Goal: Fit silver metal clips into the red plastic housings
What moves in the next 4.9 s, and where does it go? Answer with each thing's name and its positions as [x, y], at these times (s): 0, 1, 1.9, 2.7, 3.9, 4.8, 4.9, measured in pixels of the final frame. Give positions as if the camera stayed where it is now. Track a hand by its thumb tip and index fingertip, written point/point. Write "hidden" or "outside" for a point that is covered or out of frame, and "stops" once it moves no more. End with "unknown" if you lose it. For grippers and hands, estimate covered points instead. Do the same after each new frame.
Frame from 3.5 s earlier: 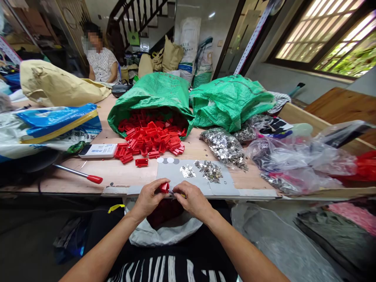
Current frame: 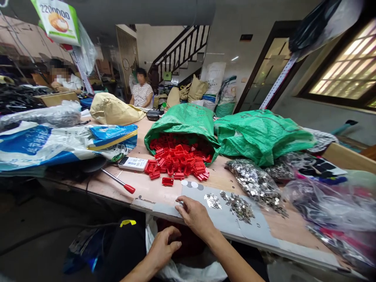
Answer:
red plastic housing: [167, 182] [178, 217] [194, 256] [192, 253] [191, 218] stops
small metal pick tool: [181, 204] [189, 218] hidden hidden [231, 211] [205, 221] [205, 220]
left hand: [183, 243]/[183, 237] [173, 215]/[188, 228] [195, 253]/[196, 239] [194, 250]/[193, 236] [195, 225]/[189, 212] [193, 225]/[194, 211] [193, 225]/[194, 211]
right hand: [179, 206]/[177, 201] [186, 225]/[179, 213] [234, 204]/[230, 200] [230, 205]/[228, 204] [227, 209]/[225, 210] [202, 219]/[196, 218] [201, 219]/[195, 219]

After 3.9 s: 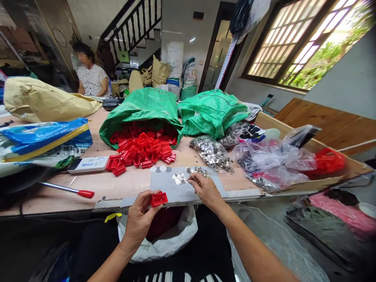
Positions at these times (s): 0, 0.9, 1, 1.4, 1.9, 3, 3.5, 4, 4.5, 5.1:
red plastic housing: [159, 199] [158, 200] [158, 200] [160, 200] [164, 214] [161, 208] [163, 210] [159, 204] [158, 195] [160, 192]
small metal pick tool: [193, 181] [170, 197] [170, 196] [178, 191] [178, 203] hidden hidden hidden [182, 184] [172, 199]
left hand: [161, 204]/[156, 194] [160, 204]/[159, 192] [160, 204]/[160, 192] [160, 205]/[159, 193] [165, 219]/[166, 208] [164, 212]/[159, 204] [166, 214]/[160, 206] [161, 206]/[155, 196] [158, 195]/[156, 183] [161, 194]/[159, 180]
right hand: [190, 180]/[189, 182] [167, 196]/[162, 197] [166, 197]/[162, 198] [169, 195]/[170, 194] [168, 211]/[172, 204] [185, 176]/[184, 177] [187, 178]/[185, 177] [187, 176]/[183, 176] [177, 186]/[174, 186] [173, 200]/[164, 201]

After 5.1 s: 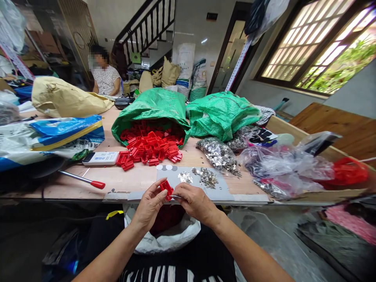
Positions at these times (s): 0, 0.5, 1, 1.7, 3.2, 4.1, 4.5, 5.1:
red plastic housing: [166, 189] [168, 191] [167, 190] [168, 190] [169, 190] [162, 192] [162, 192] [168, 200]
small metal pick tool: [177, 197] [182, 195] [180, 194] [178, 195] hidden [171, 192] [171, 192] [174, 197]
left hand: [167, 190]/[166, 177] [169, 194]/[168, 180] [169, 196]/[171, 186] [170, 195]/[172, 186] [167, 195]/[174, 185] [158, 186]/[163, 185] [159, 187]/[164, 187] [163, 195]/[164, 196]
right hand: [178, 197]/[169, 198] [180, 196]/[179, 192] [179, 197]/[176, 194] [178, 196]/[174, 196] [177, 197]/[171, 197] [170, 196]/[164, 184] [170, 195]/[164, 186] [170, 203]/[168, 197]

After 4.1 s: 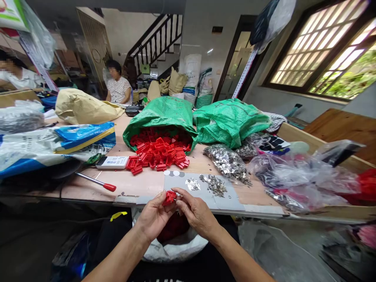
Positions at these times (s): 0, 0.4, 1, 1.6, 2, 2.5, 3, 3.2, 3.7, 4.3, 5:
red plastic housing: [170, 197] [170, 198] [176, 206] hidden hidden hidden hidden hidden hidden hidden hidden
red plastic housing: hidden hidden [161, 166] [161, 166] [159, 167] [162, 196] [164, 207] [170, 222] stops
small metal pick tool: [179, 198] [179, 198] [182, 204] [177, 198] [175, 194] [171, 190] [204, 199] [212, 193] [203, 178] [208, 189] [207, 191]
left hand: [166, 192]/[171, 191] [167, 192]/[172, 193] [171, 201]/[172, 202] [171, 228]/[172, 218] [168, 214]/[165, 198] [163, 200]/[158, 190] [168, 204]/[164, 200] [176, 213]/[170, 214] stops
right hand: [178, 202]/[172, 190] [178, 201]/[172, 192] [178, 210]/[176, 203] [167, 179]/[165, 172] [163, 168]/[160, 165] [165, 194]/[164, 195] [199, 200]/[197, 202] [210, 193]/[207, 192] [202, 180]/[202, 177] [208, 190]/[206, 187] [207, 193]/[204, 193]

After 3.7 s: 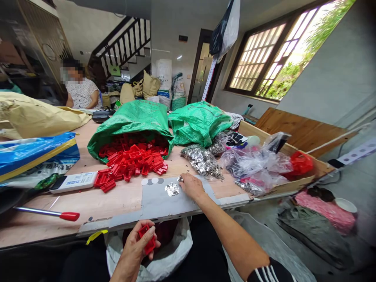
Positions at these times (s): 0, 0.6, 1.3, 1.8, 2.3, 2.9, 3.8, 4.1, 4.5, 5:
red plastic housing: [147, 239] [146, 239] [147, 239] [148, 241] [147, 241] [147, 240] [159, 217] [168, 198] hidden hidden
small metal pick tool: [181, 179] [186, 190] [186, 192] [186, 192] [183, 195] [186, 194] [183, 195] [182, 191] [184, 190] [191, 192]
left hand: [155, 225]/[153, 224] [153, 226]/[151, 225] [154, 226]/[152, 226] [155, 228]/[152, 226] [155, 227]/[152, 226] [154, 227]/[152, 226] [167, 211]/[167, 201] [173, 198]/[176, 194] [173, 196]/[176, 197] [172, 203]/[175, 200]
right hand: [181, 182]/[181, 179] [187, 191]/[185, 188] [185, 194]/[184, 194] [185, 195]/[184, 195] [182, 199]/[183, 196] [184, 196]/[184, 197] [181, 195]/[182, 200] [178, 192]/[179, 197] [182, 190]/[183, 195] [189, 194]/[188, 195]

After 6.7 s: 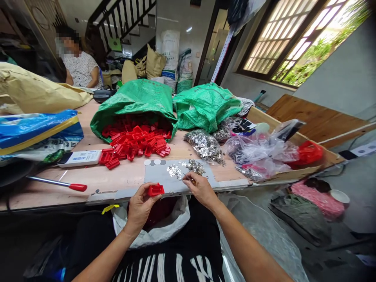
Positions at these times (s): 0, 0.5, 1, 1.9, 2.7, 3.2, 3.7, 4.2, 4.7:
red plastic housing: [156, 190] [158, 193] [158, 194] [161, 203] [151, 192] [149, 188] stops
small metal pick tool: [189, 179] [170, 190] [173, 186] [172, 194] hidden hidden [162, 182] [164, 188] [165, 184]
left hand: [160, 194]/[155, 185] [161, 197]/[159, 186] [161, 198]/[159, 187] [164, 208]/[164, 196] [154, 194]/[149, 186] [151, 190]/[148, 182] [150, 186]/[148, 172] [152, 188]/[152, 175] [155, 191]/[152, 180]
right hand: [184, 181]/[183, 181] [169, 191]/[164, 191] [170, 189]/[167, 189] [167, 202]/[170, 198] [178, 164]/[177, 165] [177, 162]/[175, 161] [160, 184]/[157, 184] [158, 194]/[155, 191] [165, 187]/[160, 185]

